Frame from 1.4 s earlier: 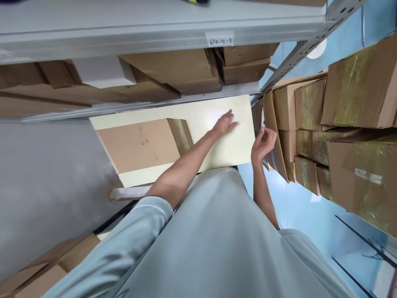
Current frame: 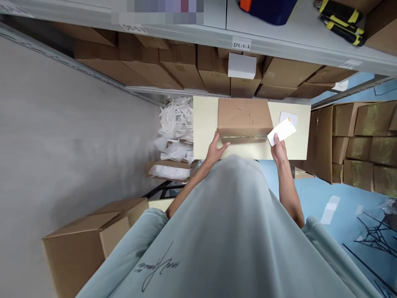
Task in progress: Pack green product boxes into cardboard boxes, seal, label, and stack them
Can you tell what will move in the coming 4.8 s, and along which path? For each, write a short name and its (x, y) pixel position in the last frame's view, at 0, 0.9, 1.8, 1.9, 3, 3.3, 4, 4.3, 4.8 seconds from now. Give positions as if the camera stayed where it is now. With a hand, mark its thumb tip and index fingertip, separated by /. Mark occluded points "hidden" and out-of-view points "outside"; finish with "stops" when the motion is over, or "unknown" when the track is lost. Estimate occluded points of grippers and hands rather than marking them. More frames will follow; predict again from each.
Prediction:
sealed brown cardboard box: (244, 121) (242, 133) (245, 124) stops
white shipping label: (282, 132) (279, 137) (277, 122) (280, 120) (293, 121) (272, 127) (246, 134) (240, 133) (231, 131)
label backing paper: hidden hidden hidden hidden hidden hidden hidden (230, 133) (150, 115)
left hand: (231, 142)/(223, 128) (227, 147)/(217, 134) (232, 126)/(228, 125) (235, 126)/(229, 122) (273, 140)/(267, 142) (269, 139)/(264, 142) (247, 141)/(248, 144) (222, 137)/(224, 137) (157, 115)/(160, 119)
right hand: (275, 133)/(272, 132) (275, 135)/(270, 137) (274, 121)/(271, 124) (275, 122)/(271, 126) (286, 130)/(278, 142) (271, 133)/(267, 134) (254, 139)/(252, 142) (249, 134)/(248, 137) (244, 139)/(245, 145)

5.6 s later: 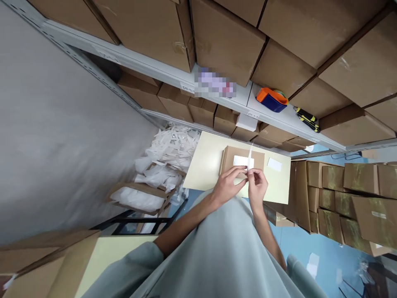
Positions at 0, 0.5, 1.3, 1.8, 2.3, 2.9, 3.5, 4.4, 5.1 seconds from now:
white shipping label: (249, 159) (258, 168) (257, 167) (245, 177) (245, 163) stops
left hand: (247, 179)/(248, 176) (251, 176)/(251, 174) (253, 173)/(246, 174) (236, 170)/(231, 171) (237, 159)/(234, 160) (235, 158)/(234, 159) (238, 163)/(234, 159) (252, 169)/(249, 159) (246, 170)/(244, 160)
right hand: (251, 170)/(249, 173) (253, 177)/(250, 176) (269, 164)/(266, 167) (257, 184)/(256, 187) (254, 164)/(255, 166) (254, 164)/(254, 166) (250, 166)/(253, 166) (243, 167)/(242, 157) (245, 170)/(244, 160)

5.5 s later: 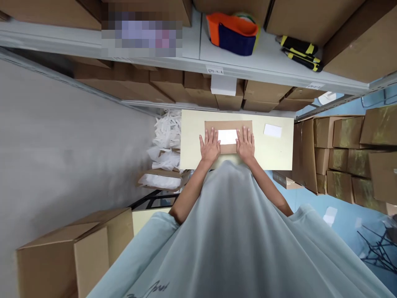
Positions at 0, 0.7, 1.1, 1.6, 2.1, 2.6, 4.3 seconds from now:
sealed brown cardboard box: (228, 137) (226, 138) (231, 148) (225, 156) (248, 161) (303, 225) (368, 213)
white shipping label: (228, 137) (225, 135) (227, 131) (235, 136) (244, 143) (282, 203) hidden
left hand: (220, 141)/(217, 130) (217, 153)/(214, 147) (213, 153)/(210, 162) (216, 156)/(212, 160) (232, 187)/(229, 166) (261, 250)/(260, 217) (355, 213)/(348, 207)
right hand: (236, 140)/(237, 130) (245, 147)/(243, 142) (252, 135)/(258, 136) (246, 144)/(252, 147) (273, 154)/(280, 158) (340, 246)/(357, 232) (365, 210)/(369, 210)

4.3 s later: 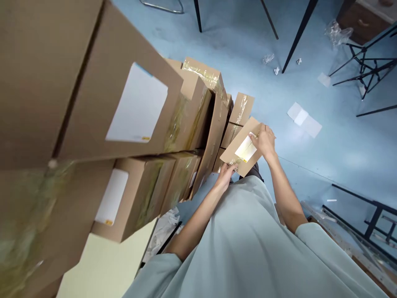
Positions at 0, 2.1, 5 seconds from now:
sealed brown cardboard box: (244, 147) (227, 145) hidden
left hand: (238, 163)/(235, 160) (221, 170)/(219, 172) unknown
right hand: (251, 134)/(258, 125) (231, 136)/(230, 130) (276, 243)/(273, 233)

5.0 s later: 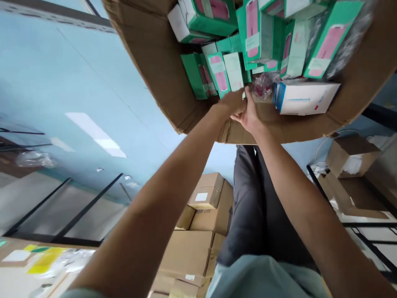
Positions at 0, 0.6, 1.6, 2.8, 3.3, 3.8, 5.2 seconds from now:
green product box: (235, 73) (239, 90) outside outside outside outside outside
right hand: (248, 86)/(236, 94) (255, 106)/(241, 105) outside outside outside outside outside

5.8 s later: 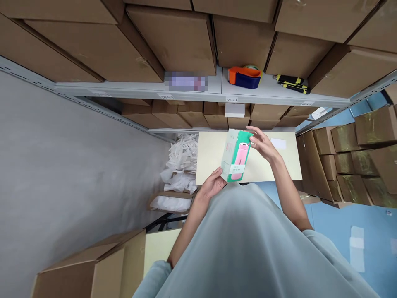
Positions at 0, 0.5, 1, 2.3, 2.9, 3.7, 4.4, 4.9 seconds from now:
green product box: (236, 156) (226, 153) (224, 156) (205, 145) stops
left hand: (224, 169)/(228, 164) (218, 153)/(223, 155) unknown
right hand: (248, 137)/(245, 131) (225, 166)/(224, 155) (226, 165)/(225, 157) (205, 139)/(207, 132) (207, 149)/(208, 143) (172, 249)/(176, 246) outside outside

